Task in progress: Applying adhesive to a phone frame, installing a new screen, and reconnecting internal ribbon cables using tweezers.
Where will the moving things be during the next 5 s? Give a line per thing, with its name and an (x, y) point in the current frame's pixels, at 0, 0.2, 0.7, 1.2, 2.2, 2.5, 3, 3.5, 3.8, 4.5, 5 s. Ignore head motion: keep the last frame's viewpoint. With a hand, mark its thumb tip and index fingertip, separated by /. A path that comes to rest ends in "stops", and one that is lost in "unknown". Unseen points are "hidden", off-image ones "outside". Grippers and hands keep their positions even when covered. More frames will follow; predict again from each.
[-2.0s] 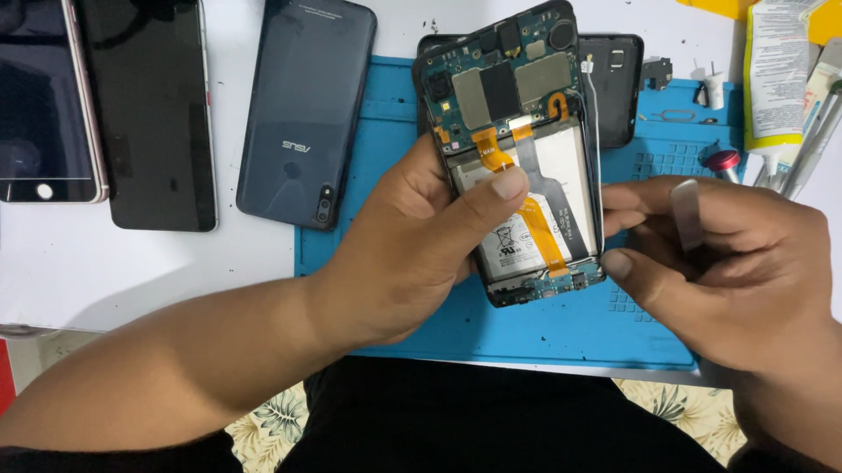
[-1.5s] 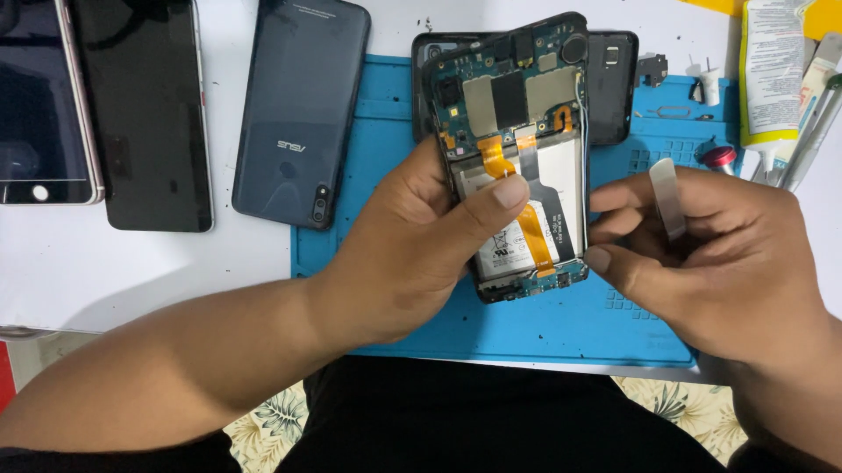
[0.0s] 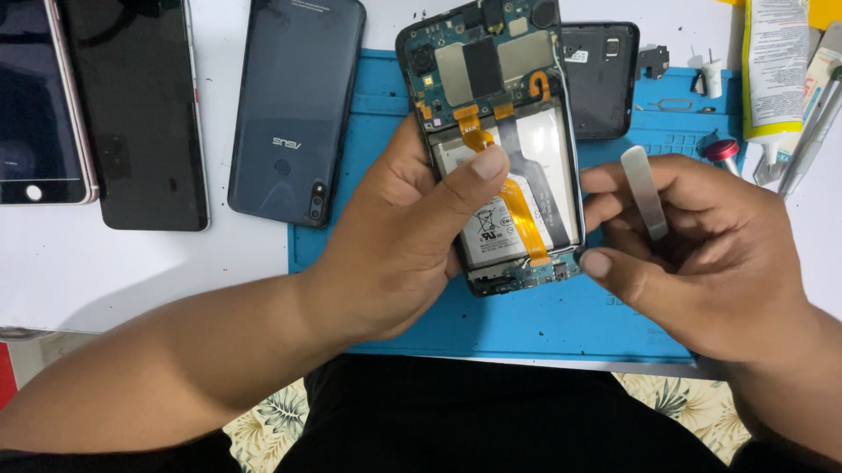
opened Samsung phone with exposed battery: (500, 147) (495, 147) (484, 136) (489, 97) (506, 111) (505, 112) (513, 109) (527, 126) (540, 135) (513, 127) (522, 135)
curved metal tweezers: (653, 217) (666, 203) (711, 167) (733, 195) (707, 262) (706, 253) (706, 205) (654, 208) (651, 214) (647, 199) (648, 205)
left hand: (493, 161)/(507, 99) (492, 161)/(504, 95) (504, 171)/(482, 76) (539, 247)/(494, 81) (543, 255)/(459, 47) (542, 254)/(458, 48) (540, 248)/(439, 41) (538, 247)/(458, 46) (545, 257)/(472, 59) (541, 255)/(469, 58) (546, 262)/(463, 61)
right hand: (589, 256)/(592, 181) (592, 235)/(596, 175) (681, 182)/(626, 196) (766, 190)/(681, 179) (671, 269)/(719, 234) (667, 258)/(718, 233) (679, 219)/(718, 184) (570, 239)/(598, 208) (583, 208)/(597, 229) (575, 229)/(591, 211) (568, 236)/(584, 226)

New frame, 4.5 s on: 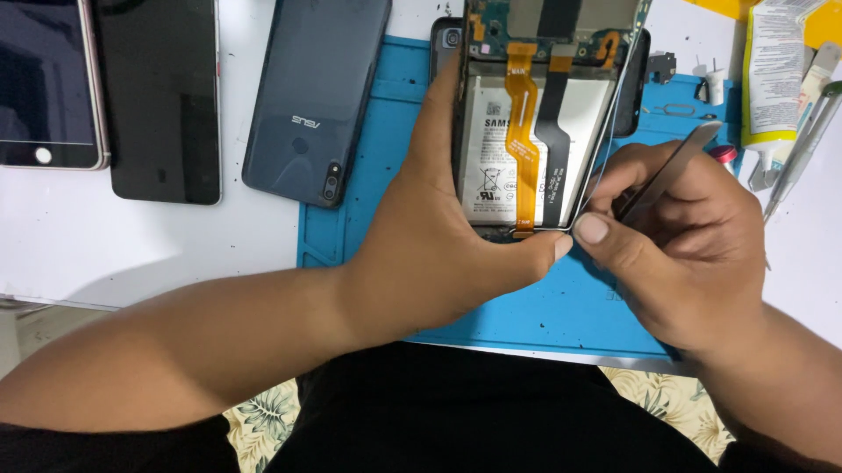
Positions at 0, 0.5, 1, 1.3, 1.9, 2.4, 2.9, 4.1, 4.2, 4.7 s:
opened Samsung phone with exposed battery: (537, 108) (545, 117) (542, 110) (555, 121) (580, 157) (593, 165) (593, 153) (562, 125) stops
curved metal tweezers: (654, 189) (654, 196) (657, 197) (651, 203) (721, 167) (772, 147) (772, 144) (652, 178) (654, 183) (667, 184)
left hand: (558, 232)/(496, 42) (562, 238)/(490, 45) (563, 235)/(488, 44) (559, 243)/(519, 65) (571, 281)/(546, 91) (566, 295)/(551, 103) (586, 285)/(559, 92) (568, 231)/(536, 65) (574, 236)/(536, 69) (569, 250)/(523, 74)
right hand: (584, 217)/(599, 201) (575, 224)/(592, 215) (571, 225)/(589, 213) (573, 231)/(591, 220) (617, 202)/(668, 118) (648, 179)/(708, 92) (673, 188)/(655, 72) (573, 242)/(591, 111) (571, 241)/(580, 126) (585, 236)/(599, 125)

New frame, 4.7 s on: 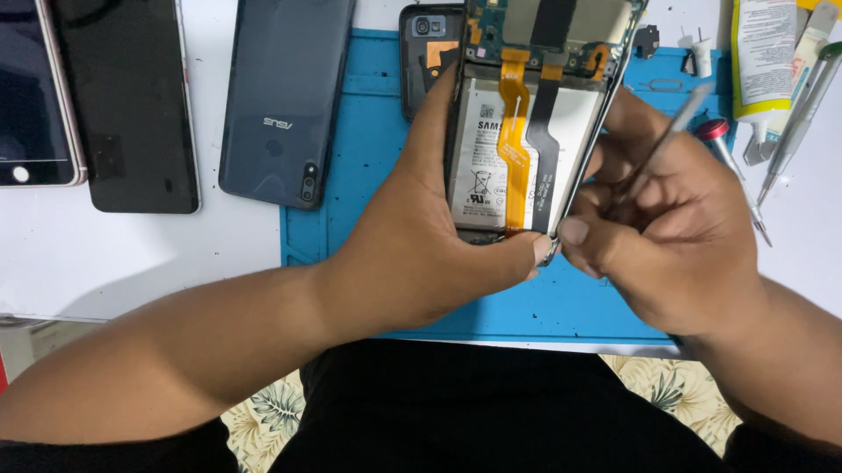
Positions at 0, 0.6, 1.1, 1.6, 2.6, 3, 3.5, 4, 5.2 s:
opened Samsung phone with exposed battery: (529, 110) (571, 156) (525, 269) (528, 285) (527, 290) (528, 295) (530, 294) (529, 293) (531, 302)
curved metal tweezers: (645, 166) (700, 148) (638, 225) (639, 280) (622, 280) (610, 277) (612, 269) (613, 274) (616, 265)
left hand: (541, 241)/(488, 60) (559, 243)/(566, 129) (537, 228)/(567, 151) (540, 248)/(553, 195) (525, 241)/(533, 224) (524, 237)/(526, 226) (532, 235)/(534, 222) (526, 237)/(532, 224) (521, 242)/(532, 221)
right hand: (565, 225)/(571, 108) (639, 172)/(647, 181) (592, 228)/(597, 258) (576, 247)/(590, 273) (558, 253)/(575, 272) (552, 253)/(572, 272) stops

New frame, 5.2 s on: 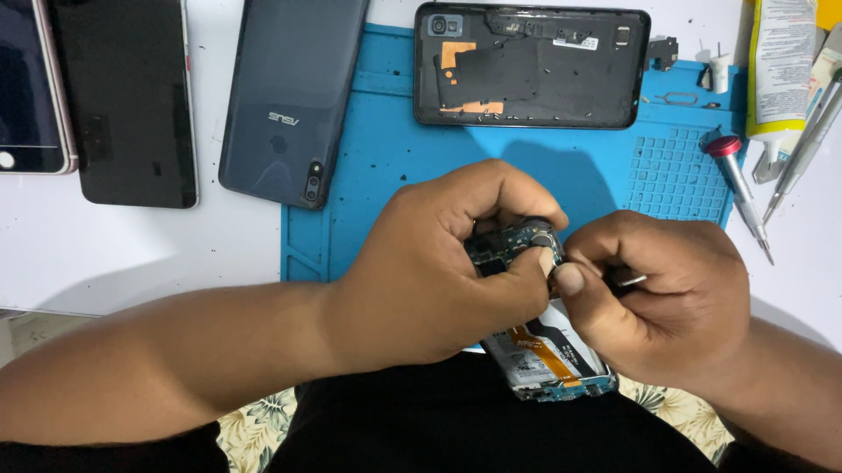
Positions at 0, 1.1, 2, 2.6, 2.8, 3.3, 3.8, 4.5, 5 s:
opened Samsung phone with exposed battery: (542, 315) (533, 294) (508, 279) stops
curved metal tweezers: (629, 281) (648, 264) (639, 332) (619, 346) (619, 345) (607, 353) (605, 346) (603, 356) (604, 355)
left hand: (537, 255)/(549, 234) (528, 235)/(535, 221) (510, 213)/(526, 204) (510, 217)/(528, 209) (510, 218)/(527, 209) (511, 212)/(525, 206) (510, 216)/(525, 206) (515, 215)/(525, 208) (523, 217)/(531, 210)
right hand: (563, 265)/(579, 283) (595, 243)/(577, 238) (583, 322)/(592, 291) (573, 323)/(591, 311) (569, 323)/(595, 317) (568, 317)/(577, 300) (564, 330)/(577, 302) (563, 320)/(573, 305) (568, 320)/(575, 305)

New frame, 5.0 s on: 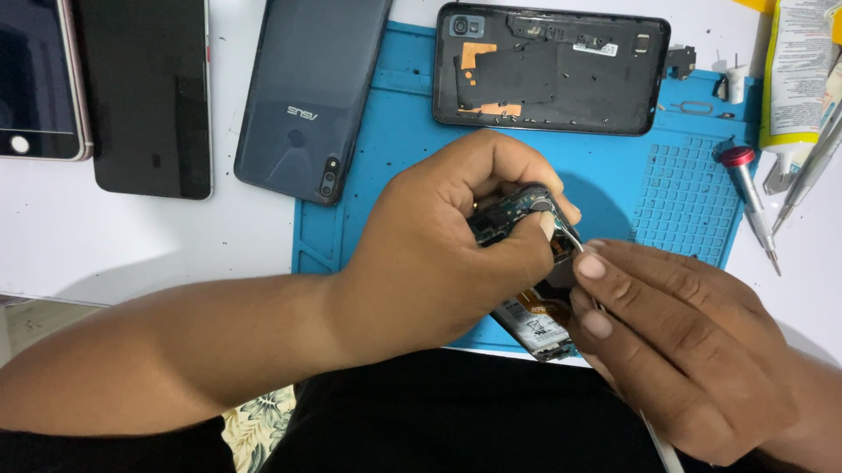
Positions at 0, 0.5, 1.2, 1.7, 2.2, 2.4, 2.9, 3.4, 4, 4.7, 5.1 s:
opened Samsung phone with exposed battery: (534, 282) (533, 282) (535, 283) (536, 284) (536, 288) (537, 291) (543, 289) (550, 298) (562, 298) (549, 302) (554, 304)
curved metal tweezers: (621, 360) (622, 359) (622, 362) (626, 363) (627, 365) (630, 368) (648, 306) (665, 247) (699, 257) (703, 303) (717, 314)
left hand: (548, 219)/(558, 212) (545, 220)/(556, 211) (549, 222)/(561, 216) (550, 223)/(564, 215) (543, 230)/(561, 223) (543, 232)/(562, 228) (545, 231)/(561, 218) (562, 248)/(578, 235) (563, 235)/(581, 189) (559, 243)/(575, 231) (564, 247)/(579, 229)
right hand: (584, 324)/(595, 309) (582, 329)/(597, 309) (587, 328)/(597, 316) (591, 335)/(602, 320) (588, 348)/(601, 326) (582, 353)/(603, 334) (684, 333)/(702, 319) (585, 252)/(606, 268) (593, 246)/(606, 238) (583, 262)/(600, 254) (590, 272)/(607, 260)

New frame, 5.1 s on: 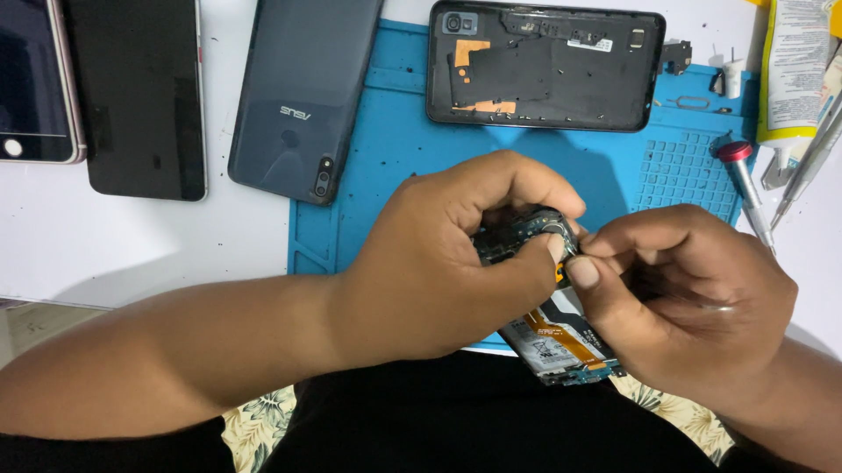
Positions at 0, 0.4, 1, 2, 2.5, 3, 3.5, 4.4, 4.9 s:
opened Samsung phone with exposed battery: (545, 300) (543, 300) (563, 333) (581, 356) (583, 353) stops
curved metal tweezers: (708, 307) (705, 309) (666, 266) (650, 265) stops
left hand: (553, 242)/(568, 223) (554, 242)/(569, 228) (539, 237)/(556, 241) (534, 278)/(534, 283) (535, 277)/(542, 282) (536, 275)/(544, 282) (549, 270)/(544, 280) (549, 272)/(548, 278) (542, 265)/(548, 278)
right hand: (581, 267)/(599, 254) (576, 266)/(597, 255) (574, 265)/(582, 258) (570, 289)/(567, 276) (569, 291)/(568, 279) (572, 289)/(570, 276) (573, 285)/(574, 277) stops

